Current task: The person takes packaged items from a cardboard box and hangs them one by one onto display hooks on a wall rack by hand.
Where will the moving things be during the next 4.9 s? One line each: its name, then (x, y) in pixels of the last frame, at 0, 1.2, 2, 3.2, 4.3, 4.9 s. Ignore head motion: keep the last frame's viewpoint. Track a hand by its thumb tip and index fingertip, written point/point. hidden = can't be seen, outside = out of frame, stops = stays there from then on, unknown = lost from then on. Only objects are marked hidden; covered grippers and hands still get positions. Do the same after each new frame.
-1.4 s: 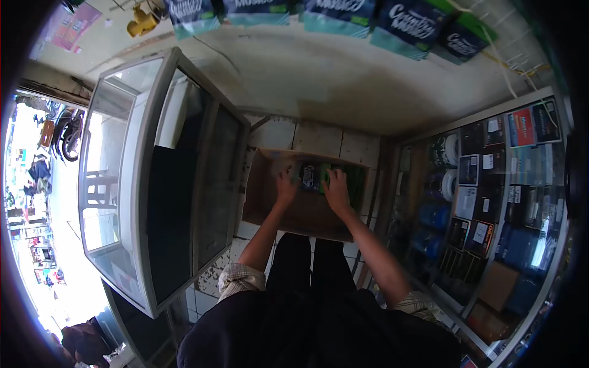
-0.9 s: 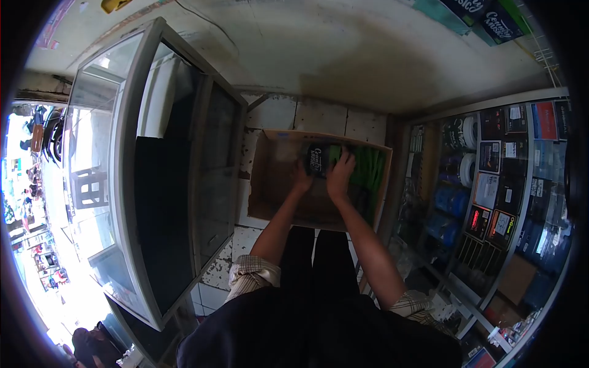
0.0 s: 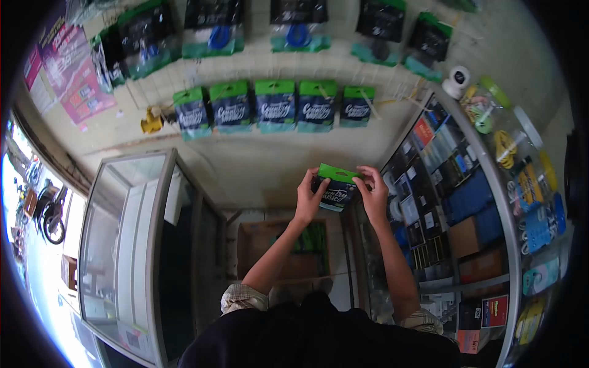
green and navy Country Music packet: (336, 189) (358, 106) (356, 104) (356, 104) (356, 104) hidden
green and navy Country Music packet: hidden hidden (291, 233) (287, 223) (369, 127) (356, 108)
left hand: (329, 180)/(325, 171) (359, 112)/(355, 92) (276, 223)/(268, 211) (284, 226)/(278, 210) (362, 129)/(359, 110) (357, 125)/(352, 101)
right hand: (355, 177)/(360, 168) (367, 105)/(371, 91) (304, 214)/(304, 201) (292, 221)/(292, 204) (381, 113)/(383, 106) (370, 111)/(376, 94)

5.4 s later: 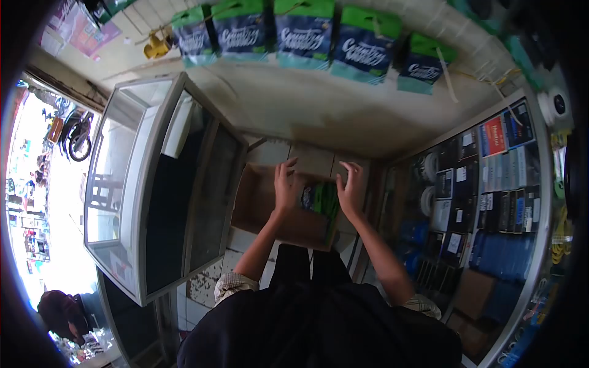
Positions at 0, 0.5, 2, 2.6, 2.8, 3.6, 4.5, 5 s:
green and navy Country Music packet: (312, 197) (309, 195) (439, 134) (431, 81) (427, 72) stops
green and navy Country Music packet: hidden hidden hidden hidden hidden (314, 193) (323, 192) (412, 156)
left hand: (296, 173)/(295, 159) (301, 204)/(303, 183) (413, 133)/(414, 103) (415, 98)/(414, 62) (416, 93)/(417, 56) (308, 190)/(310, 174) (318, 181)/(313, 177) (400, 159)/(389, 124)
right hand: (339, 174)/(343, 162) (314, 201)/(316, 182) (458, 126)/(476, 118) (442, 83)/(458, 69) (433, 78)/(450, 59) (322, 192)/(328, 183) (334, 184)/(339, 180) (440, 172)/(451, 161)

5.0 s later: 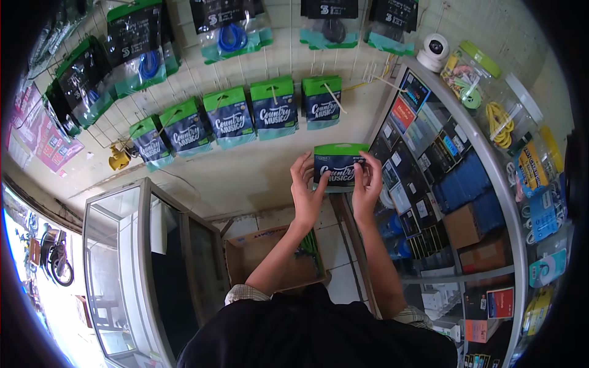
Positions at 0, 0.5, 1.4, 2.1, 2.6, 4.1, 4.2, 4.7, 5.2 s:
green and navy Country Music packet: (339, 167) (335, 131) (322, 108) stops
green and navy Country Music packet: hidden hidden (299, 228) (296, 238) (301, 229) (367, 88) stops
left hand: (327, 173)/(307, 154) (326, 139)/(318, 119) (296, 187)/(296, 174) (293, 242)/(296, 228) (297, 227)/(297, 221) (371, 113)/(365, 87) (372, 117)/(366, 92) (304, 224)/(307, 215) (297, 240)/(303, 228)
right hand: (359, 164)/(362, 152) (352, 125)/(353, 109) (331, 177)/(336, 163) (304, 243)/(304, 236) (310, 224)/(312, 219) (374, 98)/(379, 78) (374, 104)/(379, 85) (328, 214)/(326, 207) (308, 240)/(310, 235)

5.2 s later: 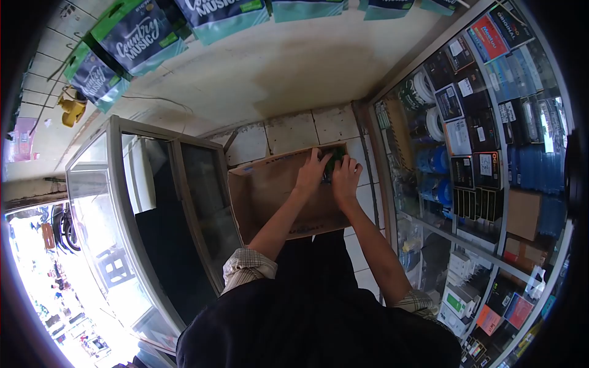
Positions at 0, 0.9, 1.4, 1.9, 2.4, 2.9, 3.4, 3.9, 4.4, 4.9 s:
green and navy Country Music packet: (331, 164) (435, 122) (493, 42) (487, 24) outside outside stops
green and navy Country Music packet: hidden hidden hidden hidden hidden hidden (322, 168) (326, 168) (322, 174) (449, 115)
left hand: (322, 169)/(330, 153) (439, 120)/(445, 107) (502, 67)/(517, 35) (491, 44)/(504, 15) (455, 21)/outside (393, 97)/(397, 71) (312, 175)/(306, 153) (318, 178)/(318, 158) (318, 175)/(313, 165) (428, 106)/(417, 95)
right hand: (336, 169)/(338, 163) (451, 137)/(482, 138) (524, 59)/(531, 53) (516, 38)/(522, 31) (463, 7)/outside (412, 89)/(420, 70) (328, 170)/(325, 155) (335, 168)/(331, 158) (326, 171)/(327, 164) (468, 117)/(490, 93)

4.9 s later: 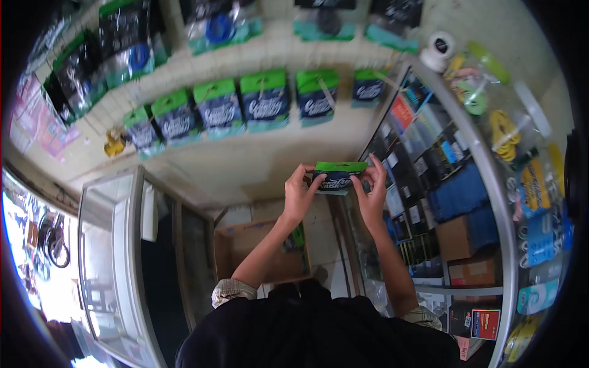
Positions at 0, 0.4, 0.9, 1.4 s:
green and navy Country Music packet: (338, 178) (407, 125) (384, 102) (374, 87)
left hand: (323, 175)/(316, 170) (391, 122)/(383, 98) (376, 102)/(370, 85) (372, 111)/(365, 82)
right hand: (354, 177)/(369, 156) (418, 127)/(431, 112) (395, 102)/(404, 85) (377, 102)/(388, 82)

